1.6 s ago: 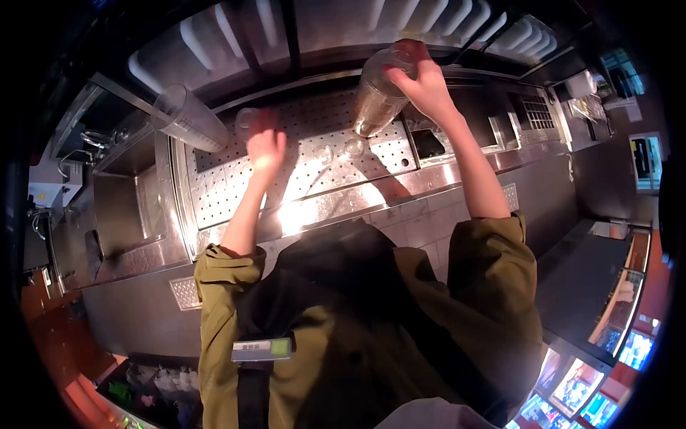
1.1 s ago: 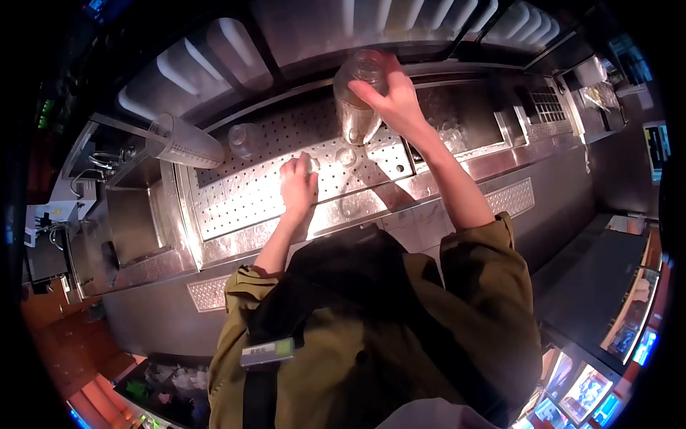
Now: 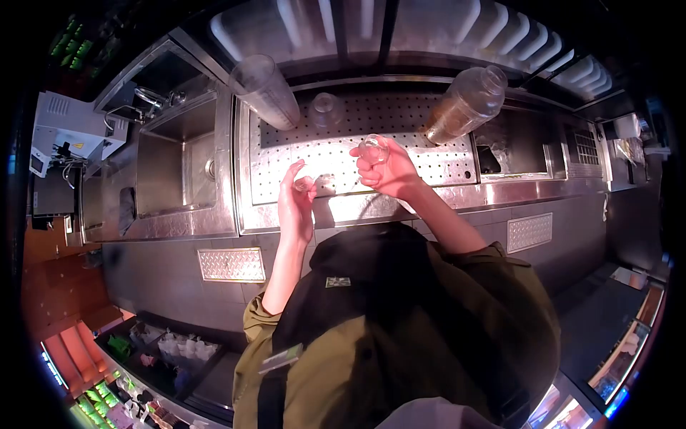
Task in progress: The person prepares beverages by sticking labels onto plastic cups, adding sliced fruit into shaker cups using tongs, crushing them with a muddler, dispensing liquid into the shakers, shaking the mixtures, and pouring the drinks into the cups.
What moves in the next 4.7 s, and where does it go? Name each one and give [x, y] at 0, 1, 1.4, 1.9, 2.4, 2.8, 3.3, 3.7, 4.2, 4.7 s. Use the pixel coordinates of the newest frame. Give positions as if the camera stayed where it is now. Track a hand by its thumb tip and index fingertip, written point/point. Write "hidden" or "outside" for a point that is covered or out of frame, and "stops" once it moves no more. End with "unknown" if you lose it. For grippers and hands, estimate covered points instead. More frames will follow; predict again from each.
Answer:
small clear shaker cap: [372, 148] [498, 78] hidden hidden hidden hidden hidden hidden hidden hidden
small clear shaker cap: [305, 184] [376, 163] hidden hidden hidden hidden hidden hidden hidden hidden
left hand: [291, 170]/[302, 161] [510, 99]/[500, 66] [531, 189]/[529, 170] [601, 230]/[599, 217] [628, 247]/[626, 245] [642, 208]/[641, 203] [652, 180]/[651, 177] [655, 156]/[654, 153] [646, 135]/[645, 129] [650, 135]/[649, 129]
right hand: [378, 136]/[352, 155] [477, 221]/[486, 210] [530, 310]/[533, 309] [577, 263]/[574, 264] [564, 310]/[562, 313] [633, 224]/[632, 224] [641, 204]/[641, 204] [638, 184]/[639, 183] [653, 185]/[653, 182] [653, 183]/[652, 181]

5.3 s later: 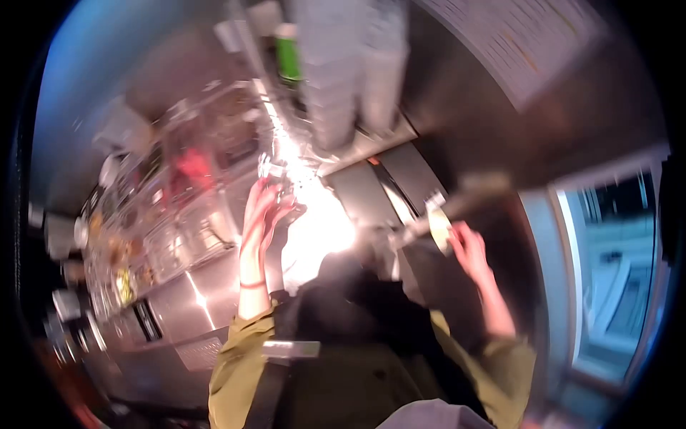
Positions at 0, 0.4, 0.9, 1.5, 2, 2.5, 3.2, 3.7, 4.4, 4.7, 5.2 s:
short clear plastic cup: [279, 180] [442, 213] [467, 216] [466, 229] [372, 199] stops
tall frosted plastic cup: hidden hidden hidden hidden hidden hidden outside [203, 36] [246, 304] [198, 292] [200, 286]
white and green sticker label: [439, 228] [449, 243] [512, 305] [464, 238] hidden hidden hidden hidden hidden hidden hidden
white and green sticker label: hidden hidden hidden hidden [445, 244] [442, 233] [447, 212] [474, 189] [236, 307] [211, 284] hidden
left hand: [271, 193]/[266, 177] [413, 234]/[435, 233] [446, 232]/[455, 230] [438, 235]/[457, 240] [445, 253]/[442, 247] [395, 291]/[398, 281] [334, 37]/[329, 28] [194, 93]/[157, 96] [283, 340]/[266, 298] [234, 287]/[211, 291] [248, 261]/[228, 255]
right hand: [452, 239]/[452, 229] [457, 248]/[455, 241] [528, 293]/[528, 287] [473, 239]/[473, 219] [373, 225]/[402, 188] [448, 230]/[443, 221] [463, 226]/[465, 227] [488, 180]/[495, 167] [352, 274]/[347, 249] [447, 219]/[449, 216] [439, 211]/[442, 208]

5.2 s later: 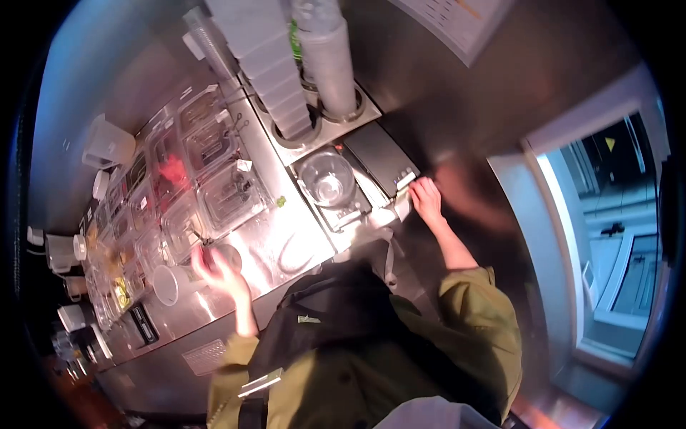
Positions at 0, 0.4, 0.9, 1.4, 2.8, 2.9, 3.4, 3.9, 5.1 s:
short clear plastic cup: [327, 179] [327, 179] [327, 179] [327, 179] [257, 222] [222, 239] [134, 386] [115, 415] [78, 381]
tall frosted plastic cup: [182, 281] [182, 281] [182, 281] [182, 281] [182, 281] [182, 281] [137, 372] [128, 424] [81, 381]
tall frosted plastic cup: hidden outside outside [147, 99] [136, 325] [139, 309] [139, 398] outside [81, 387]
white and green sticker label: hidden hidden hidden hidden [267, 246] [228, 246] [145, 390] [122, 415] [81, 382]
white and green sticker label: [407, 197] [407, 194] [406, 189] [292, 152] [153, 311] [153, 300] [143, 394] outside [82, 388]
left hand: [212, 251]/[195, 247] [274, 36]/[272, 26] outside [171, 159]/[140, 164] [149, 323]/[142, 318] [147, 308]/[144, 303] [142, 404]/[134, 385] outside [82, 391]/[79, 383]
right hand: [411, 190]/[413, 187] [409, 191]/[414, 188] [415, 187]/[418, 186] [303, 135]/[321, 86] [266, 246]/[254, 214] [224, 243]/[212, 232] [136, 392]/[126, 369] [118, 416]/[119, 414] [79, 381]/[79, 378]

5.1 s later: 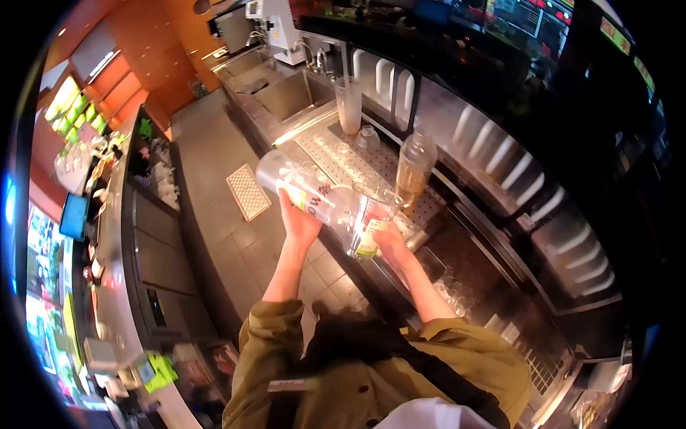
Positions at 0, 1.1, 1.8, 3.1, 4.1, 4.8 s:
clear plastic shaker body: [413, 175] [413, 175] [408, 170] [223, 167] [240, 172] [252, 167]
clear domed shaker strainer lid: [420, 145] [420, 145] [416, 144] [240, 250] [262, 241] [267, 236]
small clear shaker cap: [424, 132] [424, 132] [420, 135] [253, 272] [272, 265] [276, 261]
short clear plastic cup: [372, 223] [361, 188] [360, 181] stops
tall frosted plastic cup: [341, 207] [355, 145] stops
tall frosted plastic cup: [295, 184] [303, 123] [309, 114] stops
left hand: [277, 189]/[310, 175] [311, 133]/[301, 125] [385, 183]/[410, 204] [165, 148]/[189, 129] [205, 146]/[227, 137] [221, 144]/[245, 121]
right hand: [377, 234]/[366, 211] [343, 202]/[375, 197] [410, 125]/[416, 134] [237, 262]/[241, 194] [245, 268]/[242, 211] [269, 268]/[266, 217]

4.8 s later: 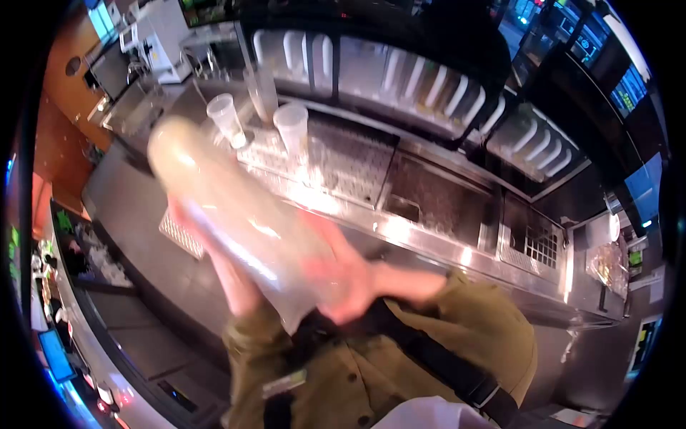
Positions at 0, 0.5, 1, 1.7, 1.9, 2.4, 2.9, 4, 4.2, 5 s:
clear plastic shaker body: [223, 204] [249, 131] [281, 154] [223, 216] [259, 191] [322, 272] [305, 234] [264, 182] stops
clear domed shaker strainer lid: [303, 273] [318, 215] [323, 216] [311, 280] [324, 187] [329, 236] [319, 223] [308, 162] [312, 160] [325, 156]
small clear shaker cap: [332, 293] [337, 266] [341, 238] [338, 299] [349, 191] [324, 215] [357, 153] hidden hidden hidden
left hand: [183, 193]/[190, 151] [221, 132]/[221, 113] [242, 145]/[231, 124] [182, 222]/[197, 175] [220, 203]/[214, 199] [325, 290]/[285, 240] [307, 248]/[280, 197] [279, 175]/[281, 136] [277, 173]/[282, 133] [281, 162]/[283, 134]
right hand: [322, 304]/[299, 254] [338, 291]/[321, 232] [351, 272]/[364, 201] [325, 336]/[300, 302] [300, 220]/[283, 171] [281, 239]/[304, 215] [339, 141]/[329, 122] [331, 123]/[322, 127] [334, 122]/[325, 126] [342, 125]/[329, 127]

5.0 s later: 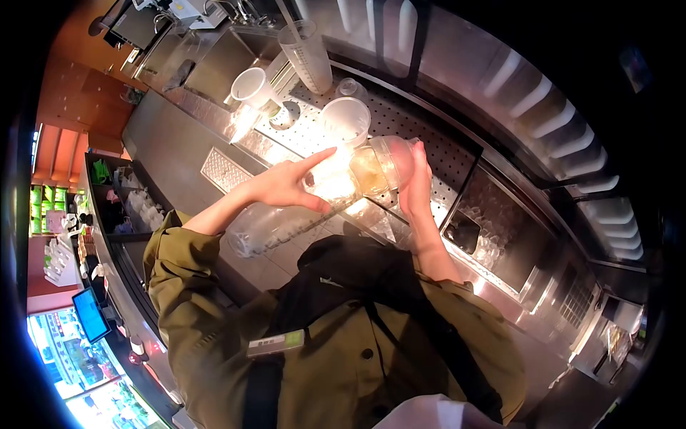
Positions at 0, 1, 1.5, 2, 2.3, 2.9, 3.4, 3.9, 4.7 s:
clear plastic shaker body: [298, 207] [319, 218] [268, 254] [213, 305] [187, 310] [138, 294] [119, 290] [107, 261] [177, 53]
clear domed shaker strainer lid: [388, 163] [327, 197] [256, 240] [196, 294] [179, 299] [134, 289] [117, 286] [105, 257] [223, 27]
short clear plastic cup: [386, 169] [371, 170] [371, 170] [351, 191] [245, 213] [104, 258] [99, 287] [88, 281] hidden
left hand: [323, 211]/[332, 149] [322, 253]/[289, 183] [291, 272]/[231, 249] [227, 313]/[187, 304] [202, 317]/[172, 312] [142, 295]/[137, 302] [119, 289]/[120, 296] [109, 261]/[107, 268] [177, 66]/[170, 49]
right hand: [419, 145]/[401, 139] [322, 197]/[322, 166] [346, 189]/[376, 139] [331, 213]/[337, 162] [238, 236]/[209, 196] [110, 258]/[97, 252] [104, 286]/[95, 285] [85, 254]/[87, 251] [216, 26]/[227, 21]

